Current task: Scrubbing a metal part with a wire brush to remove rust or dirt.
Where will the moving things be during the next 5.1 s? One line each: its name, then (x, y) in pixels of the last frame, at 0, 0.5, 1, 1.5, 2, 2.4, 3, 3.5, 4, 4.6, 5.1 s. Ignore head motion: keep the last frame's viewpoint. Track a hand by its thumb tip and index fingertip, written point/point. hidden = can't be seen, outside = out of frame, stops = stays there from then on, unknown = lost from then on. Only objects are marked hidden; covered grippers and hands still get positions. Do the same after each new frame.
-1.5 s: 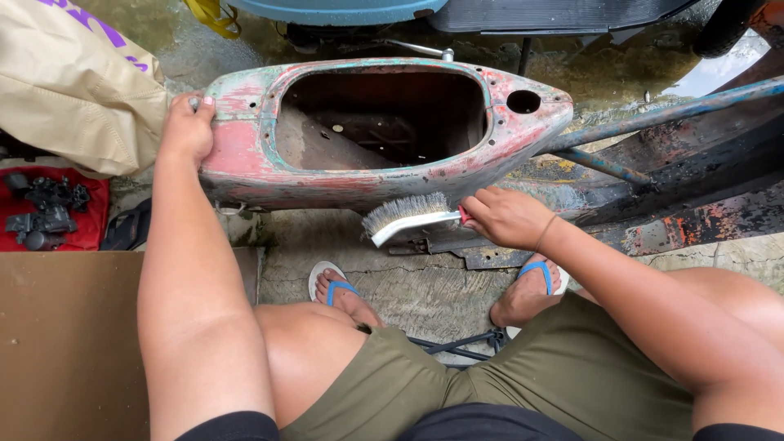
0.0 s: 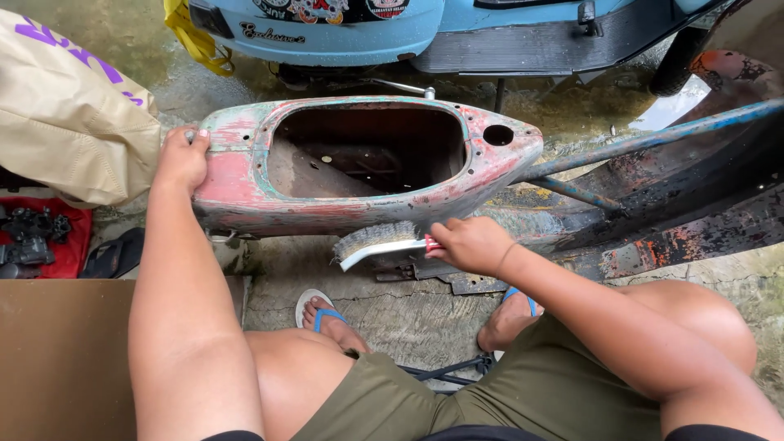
wire brush with white and red handle: (394, 245) (436, 241) (422, 248) (420, 256) (424, 253) (423, 253) (420, 249) (409, 252) (427, 252) stops
left hand: (201, 135)/(199, 138) (206, 130)/(201, 132) (205, 128)/(199, 129) (205, 126)/(195, 127) (200, 131)/(195, 136) (198, 128)/(199, 137) (191, 123)/(207, 150) (189, 126)/(203, 142) (189, 127)/(201, 146) (197, 125)/(210, 151) (195, 123)/(210, 148)
right hand: (427, 255)/(445, 239) (468, 249)/(487, 234) (454, 252)/(474, 238) (447, 258)/(463, 244) (453, 260)/(466, 246) (455, 260)/(469, 247) (450, 260)/(465, 246) (441, 262)/(457, 249) (456, 259)/(468, 242) (462, 258)/(472, 244) (465, 258)/(478, 245)

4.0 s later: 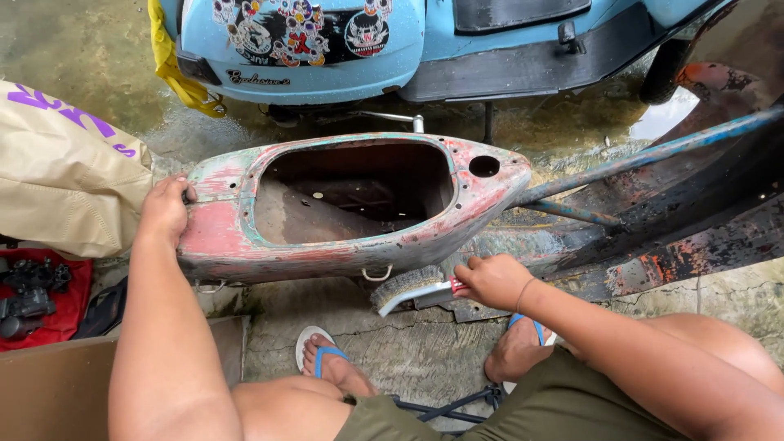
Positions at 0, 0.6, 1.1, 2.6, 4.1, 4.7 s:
wire brush with white and red handle: (425, 289) (425, 286) (430, 287) hidden (443, 288) (407, 293)

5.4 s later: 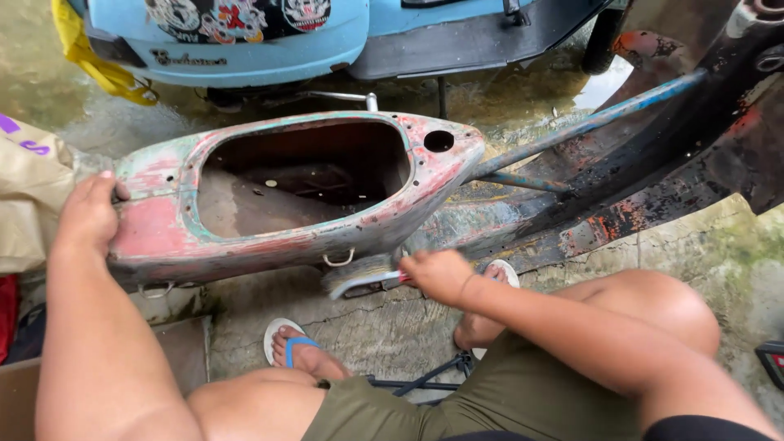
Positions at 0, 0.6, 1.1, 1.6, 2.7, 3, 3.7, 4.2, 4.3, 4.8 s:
wire brush with white and red handle: (377, 278) (408, 265) (410, 269) (412, 271) (393, 276) (392, 273) (436, 268) (395, 272) (408, 266) (427, 250)
left hand: (107, 174)/(124, 196) (112, 174)/(125, 195) (111, 178)/(123, 193) (111, 181)/(123, 197) (118, 179)/(127, 196) (114, 176)/(126, 194) (114, 176)/(125, 194) (113, 176)/(124, 194) (114, 177)/(126, 195) (115, 187)/(99, 184)
right hand: (421, 276)/(414, 269) (437, 278)/(446, 263) (435, 285)/(449, 268) (436, 284)/(447, 269) (421, 289)/(439, 275) (421, 288)/(439, 272) (471, 294)/(478, 277) (430, 287)/(445, 279) (445, 281)/(455, 271) (469, 265)/(483, 256)

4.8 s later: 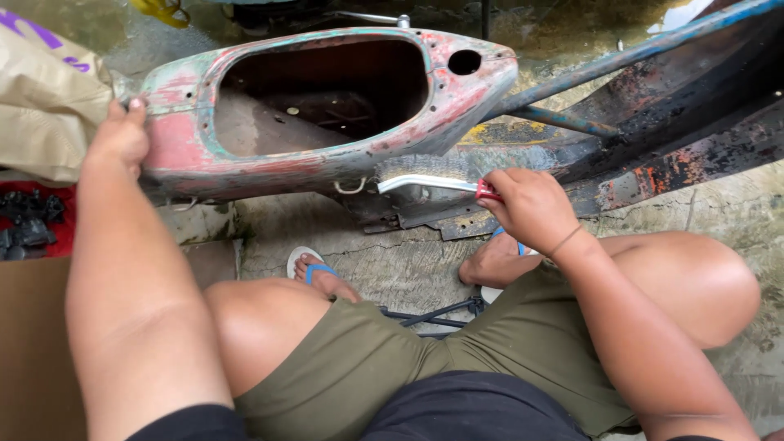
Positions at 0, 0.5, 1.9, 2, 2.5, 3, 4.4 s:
wire brush with white and red handle: (439, 180) (427, 189) (421, 186) (430, 178) (349, 201) (333, 202) (381, 190)
left hand: (133, 97)/(121, 95) (122, 85)/(139, 110) (133, 84)/(145, 114) (134, 83)/(146, 113) (138, 84)/(149, 113) stops
right hand: (481, 199)/(497, 189) (470, 205)/(478, 190) (462, 188)/(460, 172) (472, 180)/(466, 161) (387, 208)/(393, 190) (372, 209)/(381, 189) (422, 201)/(424, 178)

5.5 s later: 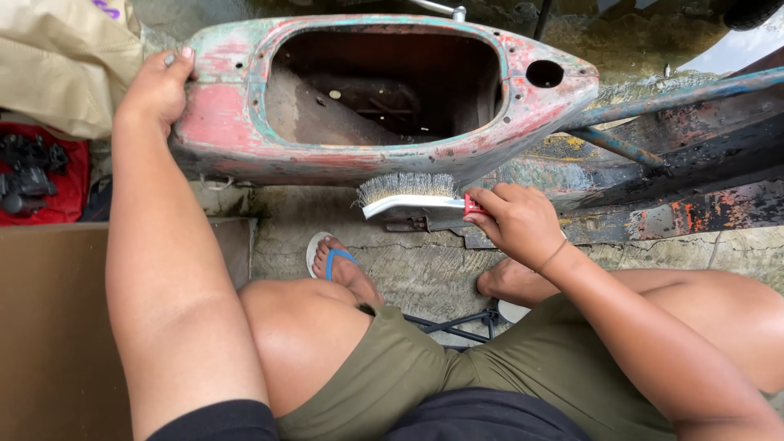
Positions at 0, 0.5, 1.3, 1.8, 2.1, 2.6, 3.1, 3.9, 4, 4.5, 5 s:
wire brush with white and red handle: (424, 200) (422, 199) (464, 198) (440, 204) (441, 197) (447, 196) (448, 199) (455, 201) (461, 199) (442, 200) (418, 203)
left hand: (186, 46)/(189, 77) (187, 47)/(189, 74) (174, 49)/(189, 76) (176, 47)/(192, 76) (176, 49)/(193, 76) (176, 51)/(192, 74) stops
right hand: (469, 217)/(475, 196) (464, 216)/(474, 198) (498, 218)/(512, 203) (481, 222)/(483, 196) (487, 218)/(488, 191) (493, 216)/(495, 191) (490, 217)/(499, 196) (499, 220)/(503, 197) (508, 218)/(511, 194) (483, 218)/(489, 198) (461, 221)/(468, 201)

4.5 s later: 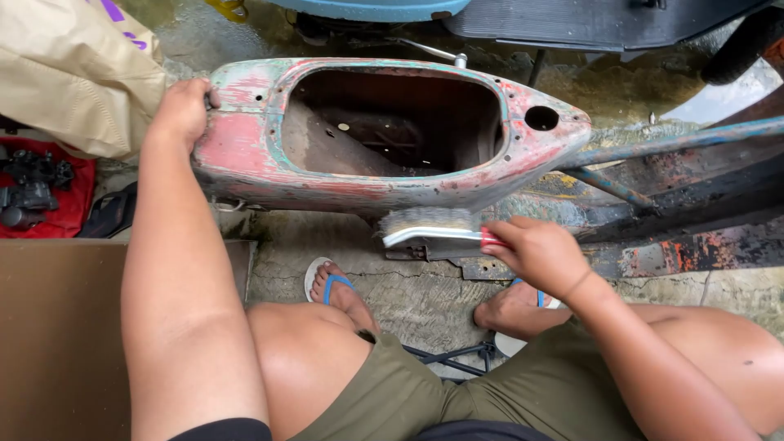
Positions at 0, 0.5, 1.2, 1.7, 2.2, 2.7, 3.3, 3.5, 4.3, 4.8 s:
wire brush with white and red handle: (443, 232) (420, 234) (424, 245) (394, 240) (440, 239) (428, 248) (435, 246) (430, 246) (431, 248) (422, 248)
right hand: (483, 251)/(489, 232) (461, 253)/(468, 234) (459, 255)/(480, 247) (437, 259)/(453, 249) (478, 251)/(492, 247) (463, 260)/(479, 252) (466, 260)/(481, 254) (462, 262)/(475, 253) (456, 270)/(476, 261) (444, 273)/(461, 271)

